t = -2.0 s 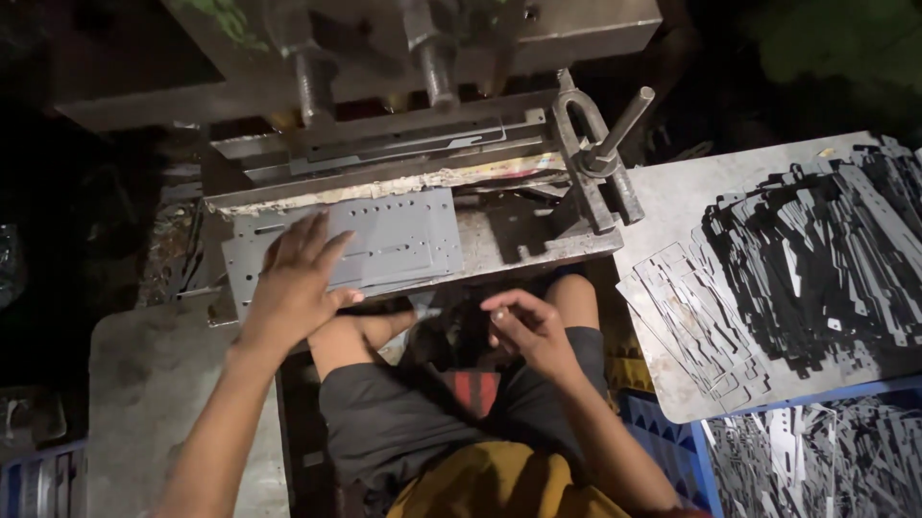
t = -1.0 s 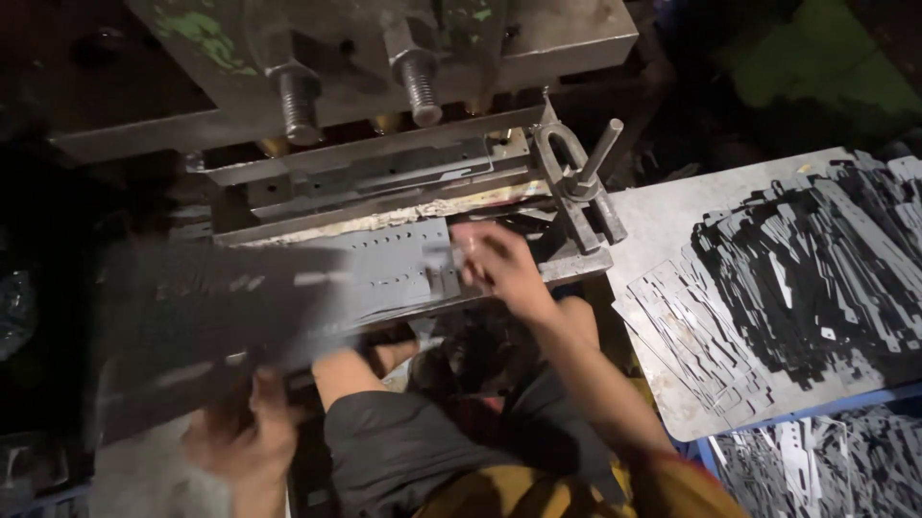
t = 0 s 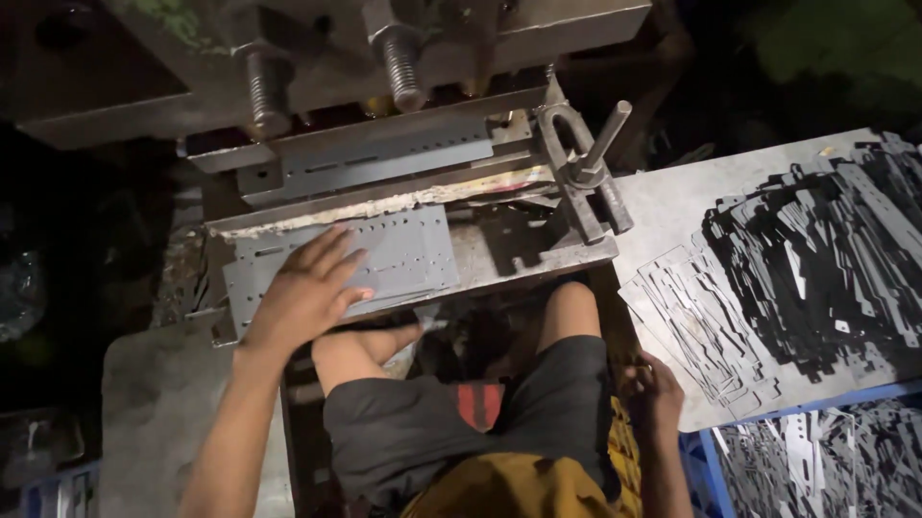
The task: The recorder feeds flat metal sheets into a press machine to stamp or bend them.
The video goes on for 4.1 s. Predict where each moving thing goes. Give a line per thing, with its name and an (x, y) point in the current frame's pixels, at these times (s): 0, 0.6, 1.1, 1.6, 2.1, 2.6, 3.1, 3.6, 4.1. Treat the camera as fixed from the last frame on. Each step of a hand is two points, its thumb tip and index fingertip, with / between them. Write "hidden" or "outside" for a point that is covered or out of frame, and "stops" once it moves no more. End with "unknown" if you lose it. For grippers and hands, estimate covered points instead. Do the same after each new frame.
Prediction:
grey perforated metal sheet: (386, 158) (386, 158) (396, 186) (497, 369) (498, 368) (299, 291) (386, 159) (386, 159) (477, 271)
grey perforated metal sheet: (343, 268) (303, 271) (288, 281) (383, 163) (383, 163) (383, 163) (532, 353) (475, 360) (354, 201)
left hand: (366, 298)/(362, 254) (303, 279)/(307, 259) (287, 323)/(291, 329) (396, 201)/(423, 214) (440, 348)/(468, 315) (276, 353)/(263, 312) (372, 187)/(392, 191) (413, 362)/(442, 319) (328, 232)/(323, 205)
right hand: (653, 362)/(641, 357) (571, 323)/(560, 312) (458, 193)/(444, 221) (574, 354)/(562, 372) (549, 300)/(535, 307) (439, 171)/(421, 183) (612, 350)/(595, 354) (495, 283)/(488, 294) (569, 256)/(543, 279)

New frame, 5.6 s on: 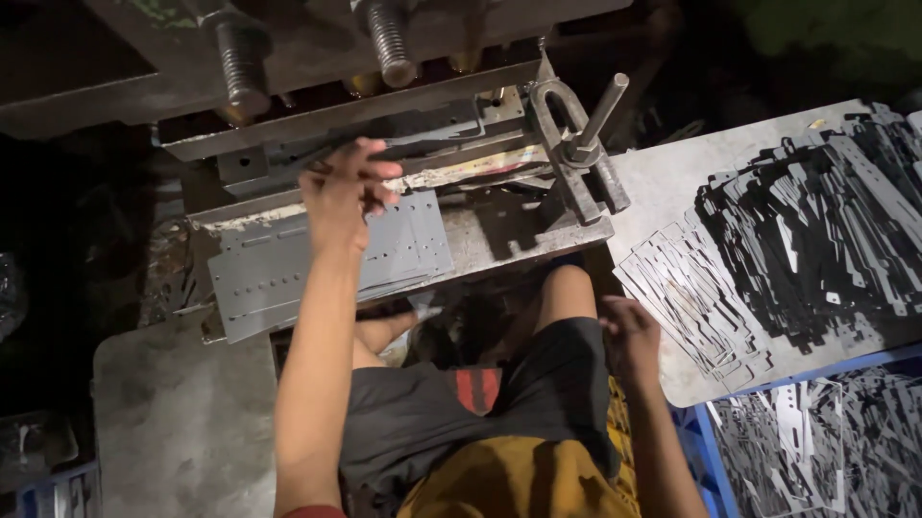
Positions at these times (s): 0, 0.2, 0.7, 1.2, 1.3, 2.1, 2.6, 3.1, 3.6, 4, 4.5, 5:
grey perforated metal sheet: (389, 141) (389, 141) (367, 145) (372, 136) (374, 135) (383, 138) (365, 147) (365, 147) (365, 147) (365, 147) (425, 168) hidden
grey perforated metal sheet: (326, 265) (326, 265) (326, 265) (326, 265) (326, 265) (326, 265) (326, 265) (303, 268) (329, 273) (128, 270) (299, 241) (377, 143)
left hand: (357, 142)/(378, 152) (328, 180)/(328, 180) (270, 187)/(290, 154) (259, 186)/(290, 146) (262, 188)/(292, 143) (267, 167)/(282, 155) (350, 259)/(341, 222) (329, 287)/(329, 252) (357, 307)/(356, 263) (199, 345)/(174, 329) (284, 294)/(270, 279) (375, 191)/(376, 182)
right hand: (616, 306)/(608, 301) (532, 298)/(527, 282) (464, 180)/(442, 128) (485, 167)/(449, 120) (486, 165)/(450, 117) (467, 125)/(481, 118) (467, 219)/(481, 186) (493, 339)/(493, 325) (485, 350)/(480, 334) (477, 328)/(470, 319) (484, 214)/(481, 221) (747, 380)/(719, 373)

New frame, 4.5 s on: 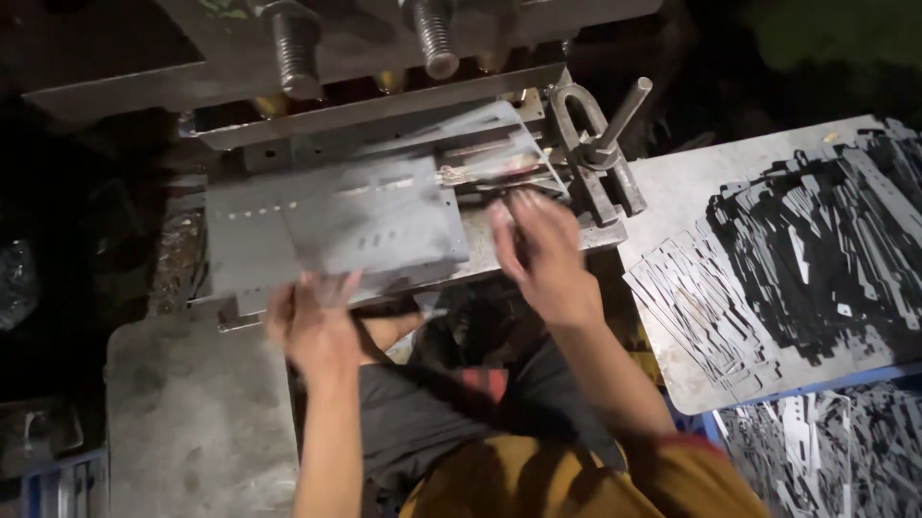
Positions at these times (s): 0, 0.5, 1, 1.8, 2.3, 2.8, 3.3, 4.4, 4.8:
grey perforated metal sheet: (329, 230) (402, 140) (402, 140) (448, 290) (527, 332) (342, 270) (406, 136) (617, 285) hidden
grey perforated metal sheet: (350, 248) (350, 248) (296, 264) (372, 171) (398, 144) (398, 144) (487, 349) (403, 147) (403, 147)
left hand: (306, 286)/(292, 272) (396, 189)/(395, 181) (298, 293)/(312, 248) (354, 202)/(360, 213) (488, 302)/(515, 284) (318, 319)/(307, 280) (410, 186)/(428, 197) (365, 168)/(375, 165) (385, 308)/(383, 254)
right hand: (505, 211)/(501, 218) (756, 386)/(728, 379) (589, 320)/(580, 313) (524, 285)/(513, 311) (574, 295)/(557, 305) (452, 150)/(438, 166) (566, 339)/(559, 367) (697, 313)/(691, 317) (674, 376)/(663, 369)

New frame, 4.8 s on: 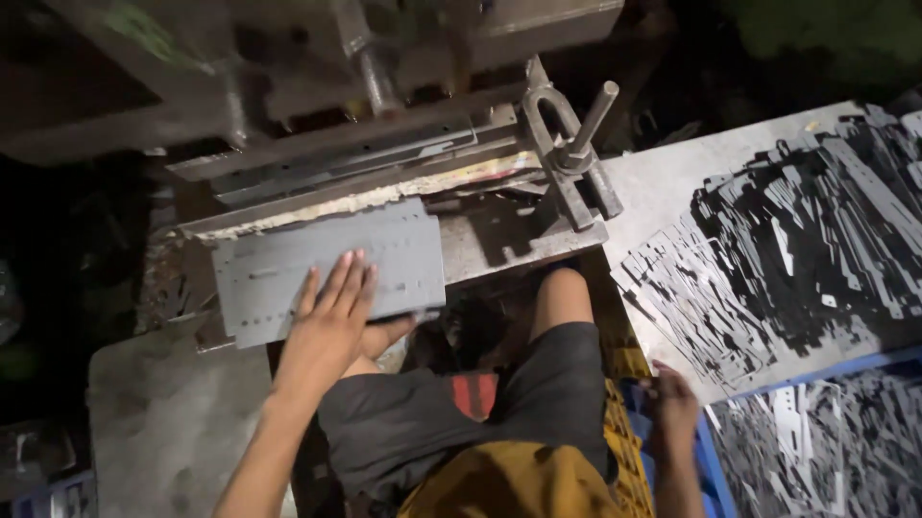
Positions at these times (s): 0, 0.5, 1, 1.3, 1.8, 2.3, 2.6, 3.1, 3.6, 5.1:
grey perforated metal sheet: (375, 155) (375, 155) (524, 279) hidden hidden hidden hidden hidden hidden hidden
grey perforated metal sheet: (331, 273) (254, 293) (359, 176) (374, 152) (374, 152) (374, 152) (460, 275) (491, 365) (431, 317) (376, 151)
grey perforated metal sheet: hidden (322, 270) (322, 270) (322, 270) (299, 265) (271, 283) (334, 188) (386, 152) (386, 152) (348, 304)
left hand: (366, 318)/(360, 264) (258, 313)/(264, 296) (343, 219)/(353, 227) (371, 189)/(385, 187) (297, 303)/(305, 262) (290, 328)/(295, 332) (343, 223)/(359, 225) (407, 169)/(423, 189) (374, 322)/(399, 292) (324, 345)/(328, 305)
right hand: (663, 367)/(652, 360) (460, 232)/(447, 224) (610, 308)/(617, 303) (735, 361)/(723, 371) (574, 316)/(566, 306) (441, 175)/(421, 175) (530, 268)/(522, 277) (565, 340)/(552, 362) (471, 207)/(451, 214) (471, 205)/(461, 210)

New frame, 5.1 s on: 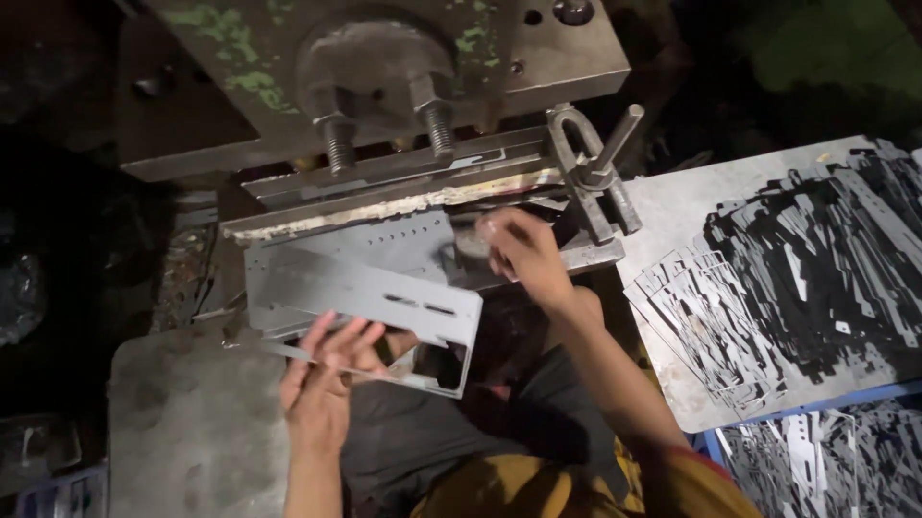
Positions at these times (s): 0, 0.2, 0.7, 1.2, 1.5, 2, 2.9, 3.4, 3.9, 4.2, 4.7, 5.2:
grey perforated metal sheet: (403, 167) (403, 167) (753, 331) hidden hidden hidden hidden hidden hidden hidden hidden hidden
grey perforated metal sheet: (367, 317) (324, 285) (410, 171) (410, 171) (410, 171) (724, 341) hidden hidden hidden hidden hidden hidden
grey perforated metal sheet: (360, 245) (360, 245) (360, 245) (259, 274) (338, 285) (400, 168) (420, 173) (518, 394) (439, 336) (342, 275) (412, 166) (412, 166)
grey perforated metal sheet: hidden hidden hidden (368, 276) (368, 276) (368, 276) (331, 271) (410, 162) (410, 162) (415, 172) (537, 396) (463, 351)
left hand: (340, 356)/(345, 316) (313, 329)/(302, 292) (403, 237)/(400, 219) (272, 346)/(275, 336) (312, 332)/(317, 339) (395, 194)/(412, 203) (324, 314)/(326, 332) (449, 224)/(469, 231) (390, 348)/(401, 312) (312, 314)/(307, 277) (464, 246)/(485, 248) (402, 362)/(417, 326)
right hand: (490, 226)/(480, 230) (460, 169)/(438, 186) (778, 395)/(745, 387) (539, 300)/(531, 291) (478, 169)/(454, 184) (773, 394)/(736, 403) (482, 173)/(465, 197) (605, 365)/(581, 377) (488, 228)/(476, 240) (484, 170)/(466, 193) (616, 376)/(597, 385) (488, 231)/(472, 241)

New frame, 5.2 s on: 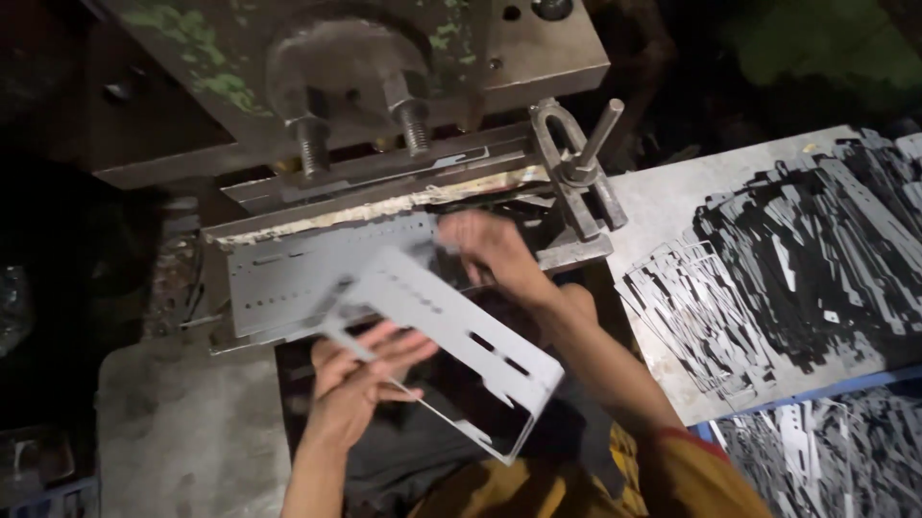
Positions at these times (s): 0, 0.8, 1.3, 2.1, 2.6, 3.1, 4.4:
grey perforated metal sheet: (444, 348) (390, 156) (390, 156) (752, 339) hidden hidden hidden
grey perforated metal sheet: (324, 270) (324, 270) (276, 285) (401, 151) (401, 151) (401, 151) (483, 359)
grey perforated metal sheet: hidden hidden (354, 261) (354, 261) (339, 272) (342, 248) (375, 149)
left hand: (383, 361)/(399, 325) (389, 247)/(377, 212) (282, 331)/(271, 297) (377, 182)/(395, 192) (335, 324)/(341, 281) (317, 299)/(332, 268) (444, 263)/(469, 264)
right hand: (468, 228)/(454, 238) (763, 397)/(740, 395) (522, 285)/(516, 265) (794, 400)/(758, 395) (605, 341)/(603, 329) (537, 314)/(527, 306) (546, 325)/(527, 335)

